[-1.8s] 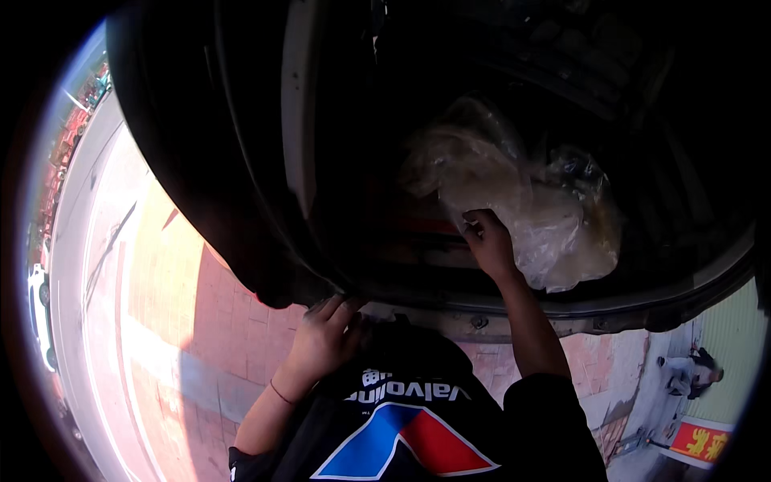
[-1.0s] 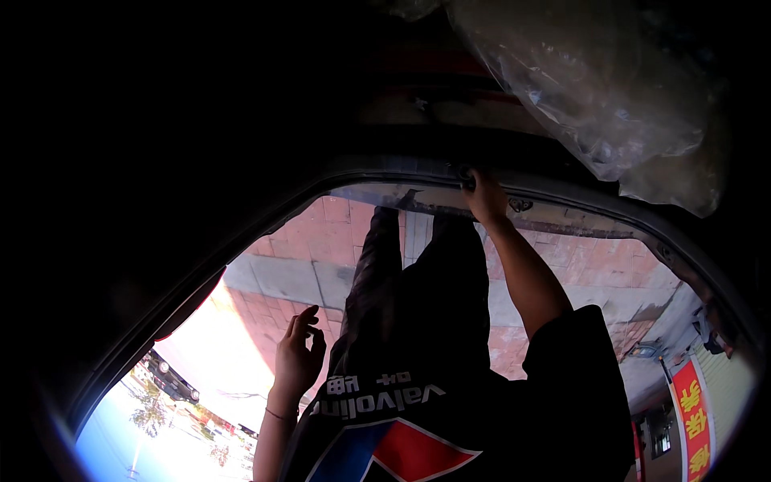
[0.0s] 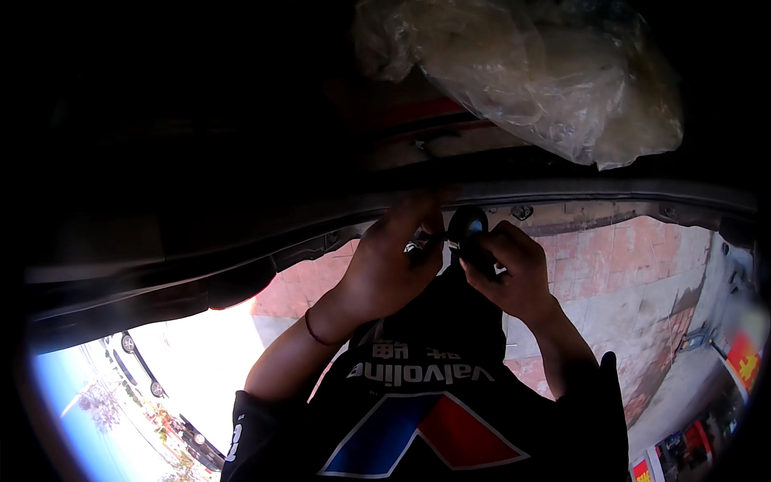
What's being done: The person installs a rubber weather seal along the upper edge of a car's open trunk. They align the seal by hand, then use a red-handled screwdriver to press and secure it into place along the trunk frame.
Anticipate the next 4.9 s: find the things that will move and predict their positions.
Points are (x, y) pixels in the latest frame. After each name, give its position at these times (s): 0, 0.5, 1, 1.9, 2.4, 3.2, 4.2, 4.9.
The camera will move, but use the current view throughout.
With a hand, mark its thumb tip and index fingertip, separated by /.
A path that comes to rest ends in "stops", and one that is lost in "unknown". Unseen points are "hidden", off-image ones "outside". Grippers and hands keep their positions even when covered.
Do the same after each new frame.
roll of black electrical tape: (469, 229) (552, 347) (504, 277) (424, 179) hidden hidden hidden hidden
left hand: (429, 245)/(443, 198) (329, 257)/(293, 197) (150, 419)/(169, 416) (335, 273)/(334, 215) (215, 379)/(143, 304) unknown
right hand: (464, 262)/(474, 242) (558, 392)/(548, 347) (618, 307)/(624, 295) (438, 174)/(431, 149) (248, 349)/(235, 312) unknown

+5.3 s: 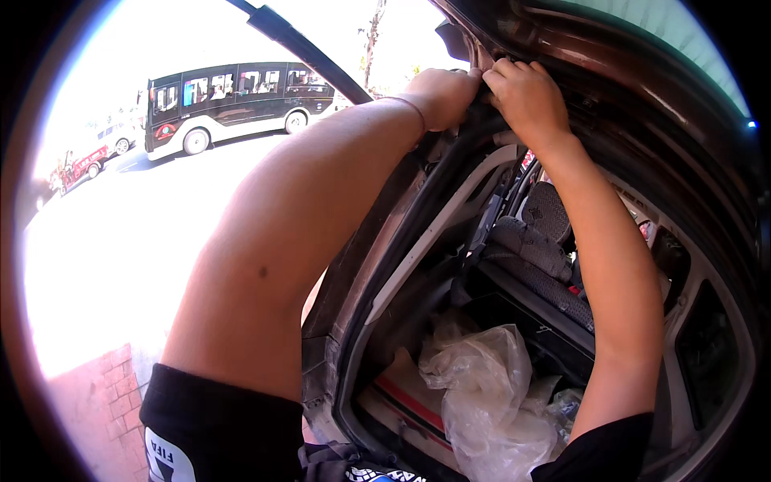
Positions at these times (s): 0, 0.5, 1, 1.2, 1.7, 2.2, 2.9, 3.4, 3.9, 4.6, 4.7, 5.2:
left hand: (459, 110)/(468, 82) (449, 103)/(482, 86) (472, 94)/(484, 77) (464, 100)/(492, 74) (415, 231)/(433, 201) (438, 257)/(448, 234) (396, 293)/(407, 281) (393, 316)/(394, 306) (377, 321)/(379, 313) (373, 335)/(377, 327) (375, 337)/(374, 327) (370, 329)/(373, 320)
right hand: (495, 91)/(492, 81) (495, 76)/(490, 61) (492, 63)/(484, 49) (504, 71)/(497, 64) (477, 94)/(488, 98) (492, 100)/(501, 100) (484, 74)/(494, 62) (503, 90)/(492, 89) (481, 66)/(481, 60) (479, 92)/(493, 73) (475, 95)/(488, 71) (483, 118)/(459, 96)

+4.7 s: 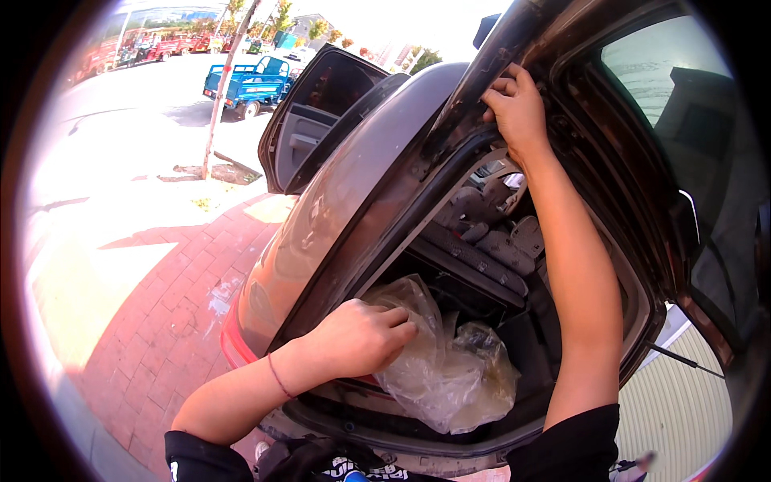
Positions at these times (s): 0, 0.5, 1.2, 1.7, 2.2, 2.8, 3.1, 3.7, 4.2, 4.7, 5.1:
left hand: (396, 344)/(397, 336) (384, 336)/(389, 328) (384, 346)/(387, 339) (378, 363)/(379, 354) (351, 348)/(365, 338) (341, 255)/(358, 246) (458, 174)/(478, 155) (510, 73)/(489, 71) (515, 77)/(502, 67) (397, 231)/(412, 206) (396, 245)/(414, 229)
right hand: (480, 90)/(492, 67) (490, 119)/(480, 95) (474, 102)/(480, 85) (471, 93)/(471, 80) (459, 101)/(478, 94) (463, 99)/(470, 90) (498, 140)/(500, 128) (521, 97)/(506, 92) (522, 89)/(507, 91) (459, 111)/(480, 95) (477, 102)/(483, 86)

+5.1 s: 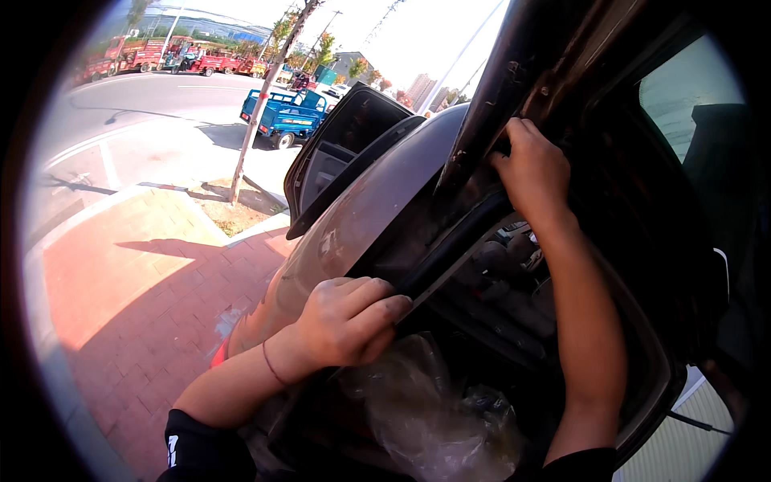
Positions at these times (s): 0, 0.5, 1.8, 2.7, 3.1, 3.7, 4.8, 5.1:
left hand: (385, 317)/(404, 302) (372, 317)/(395, 306) (365, 331)/(374, 320) (365, 332)/(372, 321) (366, 333)/(373, 324) (366, 323)/(373, 316) (454, 115)/(452, 110) (461, 114)/(458, 106)
right hand: (495, 153)/(503, 133) (488, 143)/(503, 148) (491, 149)/(502, 141) (488, 144)/(499, 145) (493, 151)/(498, 146) (484, 145)/(496, 140) (528, 340)/(532, 344) (562, 220)/(559, 204)

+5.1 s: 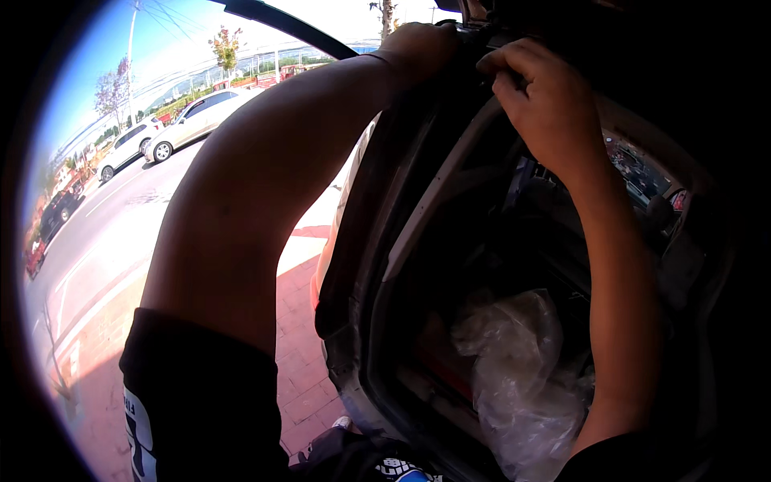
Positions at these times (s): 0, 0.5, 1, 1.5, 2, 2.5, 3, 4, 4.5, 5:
left hand: (445, 47)/(446, 42) (470, 148)/(480, 124) (369, 176)/(362, 152) (370, 186)/(368, 168) (374, 191)/(373, 176) (378, 191)/(375, 181) (381, 195)/(377, 182) (380, 194)/(375, 183) (379, 200)/(374, 188) (373, 155)/(365, 124)
right hand: (499, 75)/(490, 63) (486, 56)/(493, 45) (480, 59)/(488, 50) (469, 53)/(486, 50) (464, 53)/(489, 52) (476, 54)/(486, 49) (470, 50)/(476, 48) (469, 54)/(488, 57) (475, 53)/(485, 52) (483, 48)/(490, 53)

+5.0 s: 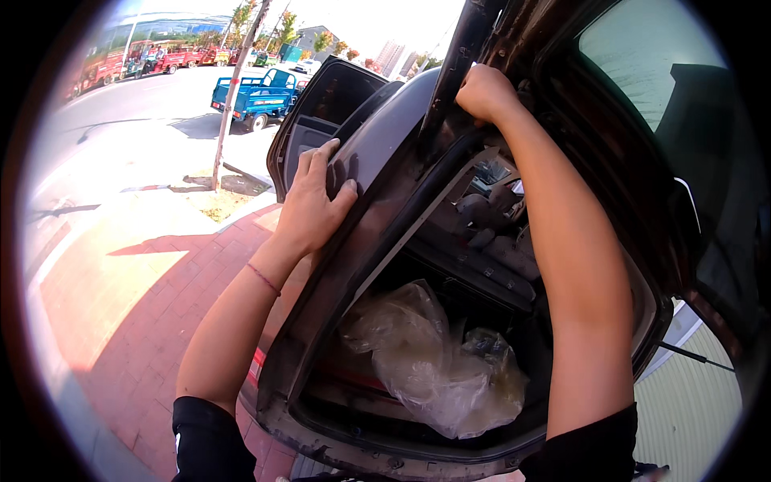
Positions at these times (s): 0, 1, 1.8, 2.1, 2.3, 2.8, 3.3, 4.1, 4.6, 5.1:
left hand: (350, 191)/(339, 150) (353, 235)/(349, 190) (456, 115)/(467, 104) (434, 99)/(441, 85) (435, 102)/(447, 86) (430, 93)/(441, 78) (425, 95)/(443, 82) (335, 221)/(341, 189) (333, 225)/(343, 206) (337, 231)/(345, 214)
right hand: (468, 101)/(464, 102) (461, 108)/(466, 104) (373, 355)/(368, 355) (373, 378)/(367, 378) (365, 370)/(359, 371) (382, 364)/(376, 365) (421, 327)/(415, 329) (462, 114)/(463, 106) (462, 114)/(467, 103) (470, 114)/(472, 101)

